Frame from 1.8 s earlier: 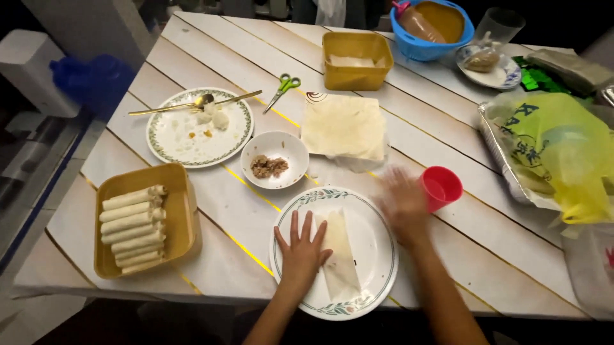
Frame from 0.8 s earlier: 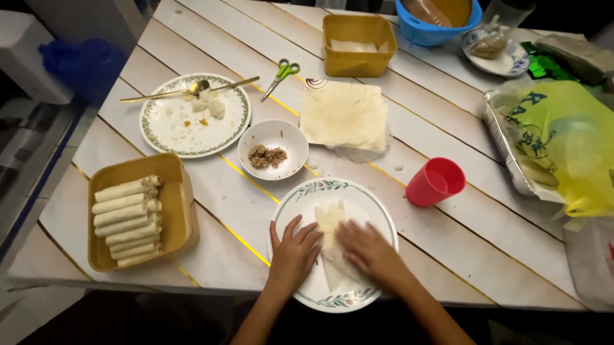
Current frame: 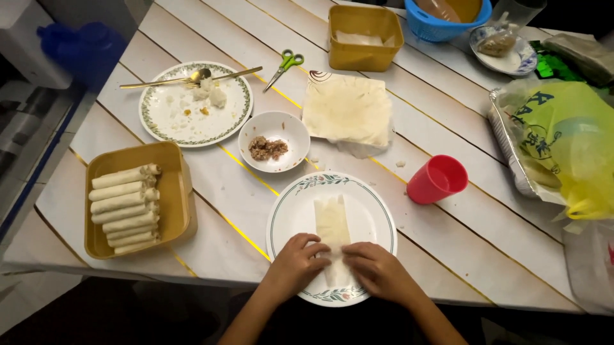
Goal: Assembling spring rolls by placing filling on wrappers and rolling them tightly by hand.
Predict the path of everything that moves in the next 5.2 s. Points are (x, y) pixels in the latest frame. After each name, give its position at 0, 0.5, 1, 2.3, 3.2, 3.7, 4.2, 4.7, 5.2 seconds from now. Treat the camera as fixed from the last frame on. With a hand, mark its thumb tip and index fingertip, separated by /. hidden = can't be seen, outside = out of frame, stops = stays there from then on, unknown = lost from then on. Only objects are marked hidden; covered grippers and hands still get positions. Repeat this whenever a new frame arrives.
filled spring roll: (333, 241) (332, 229) (331, 226) (331, 224) (332, 222) stops
left hand: (326, 261)/(328, 262) (324, 249)/(323, 242) (330, 240)/(320, 245) (324, 240)/(321, 230) (321, 228)/(326, 220) (322, 227)/(322, 229) (303, 224)/(309, 214) (248, 221)/(239, 202) (334, 249)/(334, 240)
right hand: (354, 269)/(344, 261) (351, 250)/(342, 244) (347, 236)/(355, 247) (349, 244)/(346, 225) (347, 230)/(346, 224) stops

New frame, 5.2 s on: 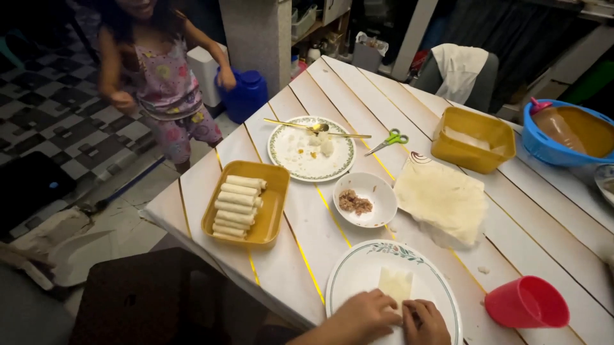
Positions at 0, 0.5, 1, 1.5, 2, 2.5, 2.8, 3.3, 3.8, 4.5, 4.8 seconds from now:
filled spring roll: (394, 292) (393, 295) (395, 291) (395, 291) (395, 287) (396, 286) (395, 283) (395, 282) stops
left hand: (392, 324)/(395, 315) (393, 318)/(387, 319) (391, 320)/(388, 312) (390, 315)/(386, 311) (389, 305)/(384, 303) (393, 304)/(388, 300) (390, 301)/(389, 297) (384, 295)/(388, 291) (389, 289)/(392, 283) (386, 281)/(389, 277) (388, 282)/(394, 275)
right hand: (406, 308)/(406, 304) (408, 314)/(414, 299) (391, 321)/(394, 310) (393, 318)/(396, 308) (394, 316)/(395, 296) (395, 311)/(395, 296) (394, 306)/(393, 296) (398, 300)/(396, 290) (402, 295)/(400, 288) (402, 289)/(398, 276) (402, 285)/(397, 279)

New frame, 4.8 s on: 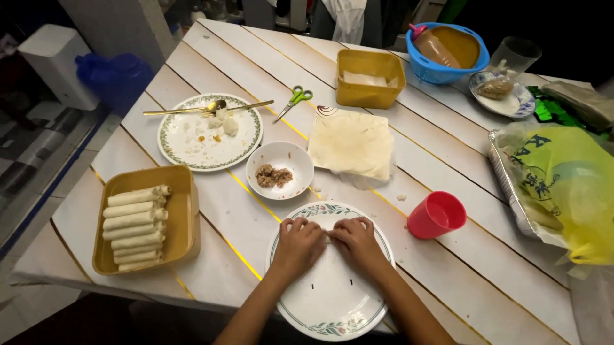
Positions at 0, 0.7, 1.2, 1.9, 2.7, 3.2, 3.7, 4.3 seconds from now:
filled spring roll: (328, 235) (333, 235) (335, 244) (318, 235) (322, 250) (320, 258) stops
left hand: (321, 242)/(325, 233) (330, 241)/(332, 227) (334, 246)/(333, 239) (318, 240)/(319, 230) (319, 254)/(321, 244) (321, 256)/(321, 250) (327, 264)/(325, 250) (324, 264)/(314, 231)
right hand: (334, 239)/(329, 236) (338, 239)/(333, 228) (342, 252)/(338, 241) (418, 214)/(422, 208) (331, 269)/(344, 212) (330, 264)/(341, 224) (332, 270)/(339, 247) (329, 274)/(336, 228)

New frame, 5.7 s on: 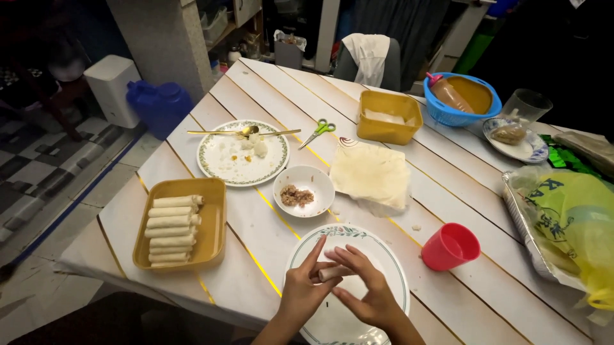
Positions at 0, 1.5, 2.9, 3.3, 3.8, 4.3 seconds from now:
filled spring roll: (335, 272) (323, 275) (171, 214) stops
left hand: (338, 278)/(323, 237) (329, 280)/(326, 266) (275, 235)/(252, 214) (280, 200)/(266, 184) (276, 199)/(261, 179) (276, 195)/(262, 176)
right hand: (333, 289)/(336, 253) (338, 283)/(331, 271) (324, 186)/(324, 174) (356, 194)/(357, 193) (358, 184)/(359, 190) (370, 169)/(372, 170)

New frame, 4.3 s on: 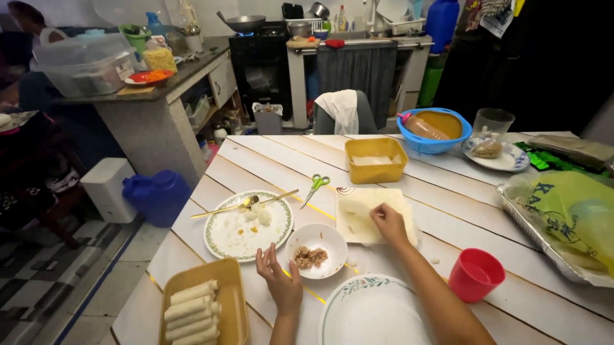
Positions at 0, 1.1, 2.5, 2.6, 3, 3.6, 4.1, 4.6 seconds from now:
thin spring roll wrapper sheet: (372, 215) (383, 271) (366, 278) (362, 275) (356, 281) (370, 289) stops
left hand: (289, 262)/(273, 246) (408, 308)/(368, 253) (335, 286)/(341, 272) (327, 287)/(335, 274) (343, 291)/(332, 268) (352, 286)/(324, 267) (350, 283)/(321, 265) (345, 284)/(318, 267)
right hand: (372, 213)/(374, 214) (381, 280)/(384, 282) (396, 304)/(392, 299) (395, 302)/(391, 294) (386, 290)/(386, 294) (388, 291)/(381, 299) (391, 306)/(382, 306) (385, 298)/(381, 302)

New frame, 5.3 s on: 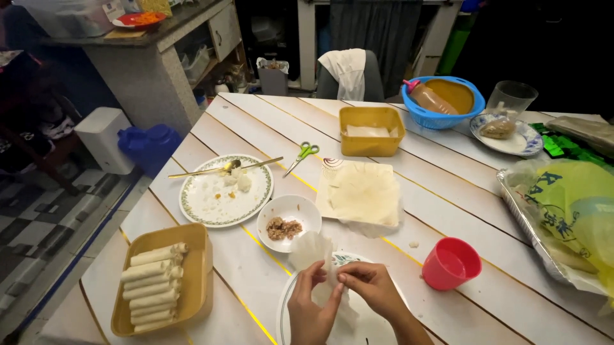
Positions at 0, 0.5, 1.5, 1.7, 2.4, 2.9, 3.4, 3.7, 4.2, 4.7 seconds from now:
thin spring roll wrapper sheet: (321, 270) (326, 277) (333, 285) (337, 285) (330, 285) (340, 289) (327, 294) (330, 297) stops
left hand: (340, 285)/(323, 263) (324, 279)/(325, 278) (320, 272)/(320, 278) (325, 277)/(327, 281) (320, 268)/(324, 278) (319, 272)/(325, 274) (326, 274)/(321, 269) (309, 271)/(314, 271) (322, 267)/(311, 254) (327, 268)/(323, 270)
right hand: (339, 277)/(336, 278) (339, 275)/(338, 278) (341, 268)/(342, 274) (346, 267)/(347, 265) (343, 272)/(338, 276) (353, 263)/(348, 256) (333, 273)/(331, 282) (341, 264)/(338, 272) (346, 264)/(342, 272) (332, 273)/(334, 268)

